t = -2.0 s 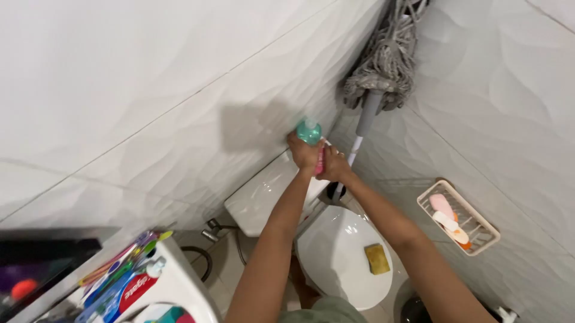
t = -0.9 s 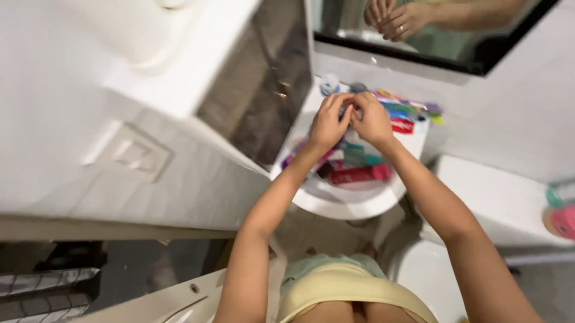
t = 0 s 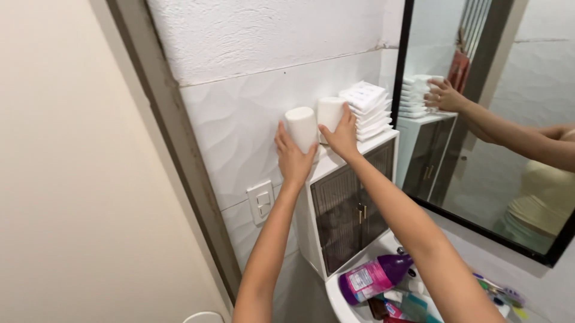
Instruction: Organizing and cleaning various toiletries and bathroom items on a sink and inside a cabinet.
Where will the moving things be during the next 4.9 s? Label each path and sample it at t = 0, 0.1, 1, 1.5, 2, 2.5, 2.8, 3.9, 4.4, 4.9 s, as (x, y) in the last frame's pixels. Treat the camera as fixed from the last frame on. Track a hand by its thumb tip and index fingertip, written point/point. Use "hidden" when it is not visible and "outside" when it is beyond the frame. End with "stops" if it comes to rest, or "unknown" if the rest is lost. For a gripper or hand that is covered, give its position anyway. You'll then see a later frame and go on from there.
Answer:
white plastic cup: (302, 129) (300, 126) (298, 132) (308, 129) (509, 209) outside outside outside outside outside
white plastic cup: (330, 117) (329, 113) (328, 115) (378, 128) outside outside outside outside outside outside
white cup tray: (319, 151) (317, 146) (318, 149) (350, 153) (552, 262) outside outside outside stops
left hand: (317, 146)/(278, 123) (317, 144)/(276, 120) (315, 149)/(282, 136) (337, 144)/(291, 137) (540, 250)/(472, 201) outside outside outside outside outside
right hand: (320, 128)/(349, 103) (318, 125)/(349, 101) (316, 130)/(344, 112) (371, 132)/(392, 129) outside/(573, 260) outside outside outside outside outside

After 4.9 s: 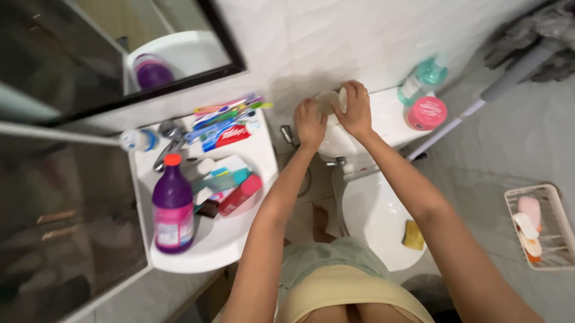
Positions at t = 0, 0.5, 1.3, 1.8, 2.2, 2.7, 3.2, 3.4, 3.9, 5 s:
bunch of colorful toothbrushes: (225, 117) (225, 117) (251, 97) (278, 89) (354, 82) (377, 73) (357, 69) (354, 69) (356, 86) (368, 77)
Colgate toothpaste tube: (228, 136) (228, 136) (228, 136) (228, 136) (228, 136) (228, 136) (228, 136) (228, 136) (228, 136) (241, 150)
left hand: (324, 113)/(317, 100) (276, 114)/(273, 105) (247, 95)/(247, 87) (273, 88)/(272, 83) (343, 90)/(351, 70) (368, 82)/(370, 66) (358, 84)/(350, 70) (356, 83)/(350, 70) (358, 101)/(348, 81) (241, 153)/(243, 143)
right hand: (333, 103)/(344, 82) (289, 110)/(285, 106) (257, 108)/(264, 107) (277, 88)/(274, 95) (345, 74)/(345, 81) (359, 73)/(365, 79) (344, 79)/(360, 81) (342, 83)/(357, 88) (349, 86)/(370, 76) (263, 141)/(257, 133)

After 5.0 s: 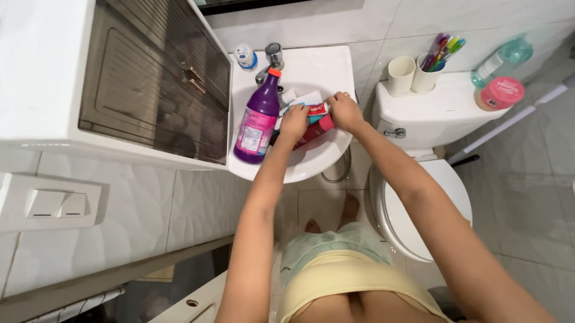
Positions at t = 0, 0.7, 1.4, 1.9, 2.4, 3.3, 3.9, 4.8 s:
white plastic cup: (401, 76) (401, 76) (401, 76) (401, 76) (401, 76) (403, 84) (399, 90) (399, 90)
Colgate toothpaste tube: (314, 110) (354, 77) (435, 67) (430, 58) (426, 72) (413, 73) (405, 74) (405, 74)
left hand: (304, 119)/(308, 109) (355, 70)/(349, 59) (433, 50)/(434, 36) (435, 44)/(433, 35) (389, 94)/(390, 85) (396, 94)/(391, 74) (294, 89)/(293, 86) (266, 136)/(229, 110)
right hand: (332, 109)/(327, 101) (359, 71)/(376, 47) (436, 44)/(455, 19) (438, 37)/(455, 14) (424, 69)/(437, 43) (416, 76)/(420, 65) (317, 103)/(318, 98) (273, 131)/(279, 120)

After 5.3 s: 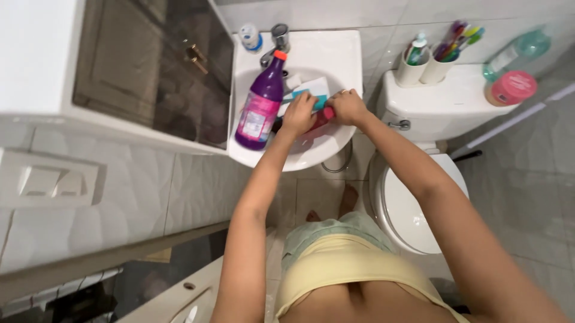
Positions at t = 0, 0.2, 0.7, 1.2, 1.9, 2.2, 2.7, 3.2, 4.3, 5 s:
red spray bottle: (319, 119) (338, 107) (470, 52) (524, 69) (516, 51) stops
teal spray bottle: (317, 102) (317, 102) (317, 102) (317, 102) (317, 102) (317, 102) (320, 101) (432, 56) (493, 65) (499, 42)
left hand: (314, 110)/(318, 98) (334, 125)/(329, 107) (461, 74)/(455, 47) (487, 86)/(499, 71) (472, 78)/(473, 78) (332, 90)/(335, 87) (313, 119)/(313, 94) (425, 73)/(424, 46) (482, 83)/(499, 70) (338, 73)/(339, 71)
right hand: (331, 120)/(330, 107) (341, 115)/(343, 97) (472, 42)/(497, 30) (532, 68)/(548, 49) (493, 38)/(487, 44) (359, 82)/(354, 78) (326, 109)/(328, 93) (437, 62)/(445, 37) (513, 61)/(516, 44) (354, 78)/(352, 69)

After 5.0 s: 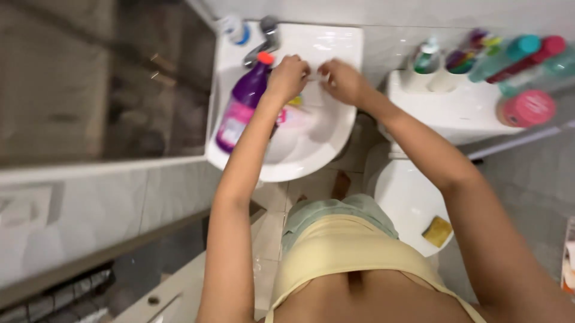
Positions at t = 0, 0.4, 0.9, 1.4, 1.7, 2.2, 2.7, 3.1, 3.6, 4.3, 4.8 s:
clear bottle with white cap: (265, 92) (265, 92) (265, 92) (272, 74) (284, 67) (427, 36) (495, 69) (493, 52) (489, 50) (484, 48) (484, 44)
left hand: (305, 77)/(306, 74) (274, 91)/(276, 79) (274, 95)/(279, 89) (276, 96)/(277, 73) (288, 86)/(279, 56) (420, 59)/(401, 39) (454, 81)/(463, 65) (443, 80)/(452, 70) (426, 74)/(426, 75) (436, 77)/(440, 67) (428, 69)/(431, 65)
right hand: (322, 84)/(320, 73) (273, 110)/(272, 105) (283, 102)/(282, 97) (277, 74)/(282, 64) (286, 61)/(297, 49) (424, 19)/(438, 11) (485, 70)/(500, 51) (478, 56)/(491, 36) (475, 48)/(475, 47) (468, 59)/(478, 44) (498, 36)/(502, 17)

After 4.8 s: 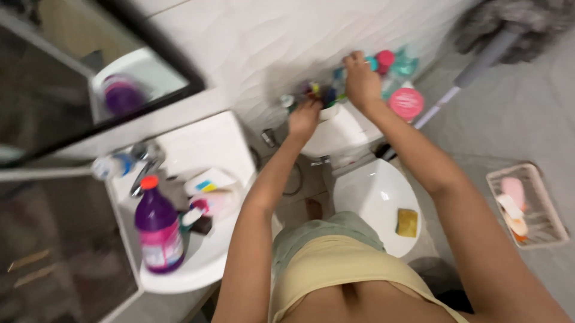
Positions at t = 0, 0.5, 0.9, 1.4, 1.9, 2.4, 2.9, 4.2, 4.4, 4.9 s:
white tube with blue and yellow label: (208, 183) (208, 183) (215, 159) (223, 168) (306, 112) (387, 93) (388, 88) (388, 70) stops
pale pink bottle: (214, 204) (214, 204) (214, 204) (214, 204) (214, 204) (214, 204) (214, 204) (214, 168) (218, 169) (262, 168)
small dark brown bottle: (200, 224) (200, 224) (200, 224) (200, 224) (200, 224) (200, 224) (200, 224) hidden hidden (222, 170)
left hand: (318, 111)/(318, 107) (243, 130)/(242, 125) (210, 161)/(206, 150) (219, 163)/(219, 156) (302, 109)/(299, 98) (376, 88)/(385, 74) (371, 97)/(378, 86) (229, 174)/(226, 169) (230, 165)/(228, 163) (248, 162)/(243, 151)
right hand: (352, 74)/(346, 61) (235, 128)/(228, 125) (225, 161)/(229, 156) (229, 167)/(233, 157) (310, 109)/(318, 101) (395, 86)/(399, 84) (398, 77)/(407, 66) (234, 169)/(228, 152) (233, 166)/(227, 149) (266, 148)/(277, 132)

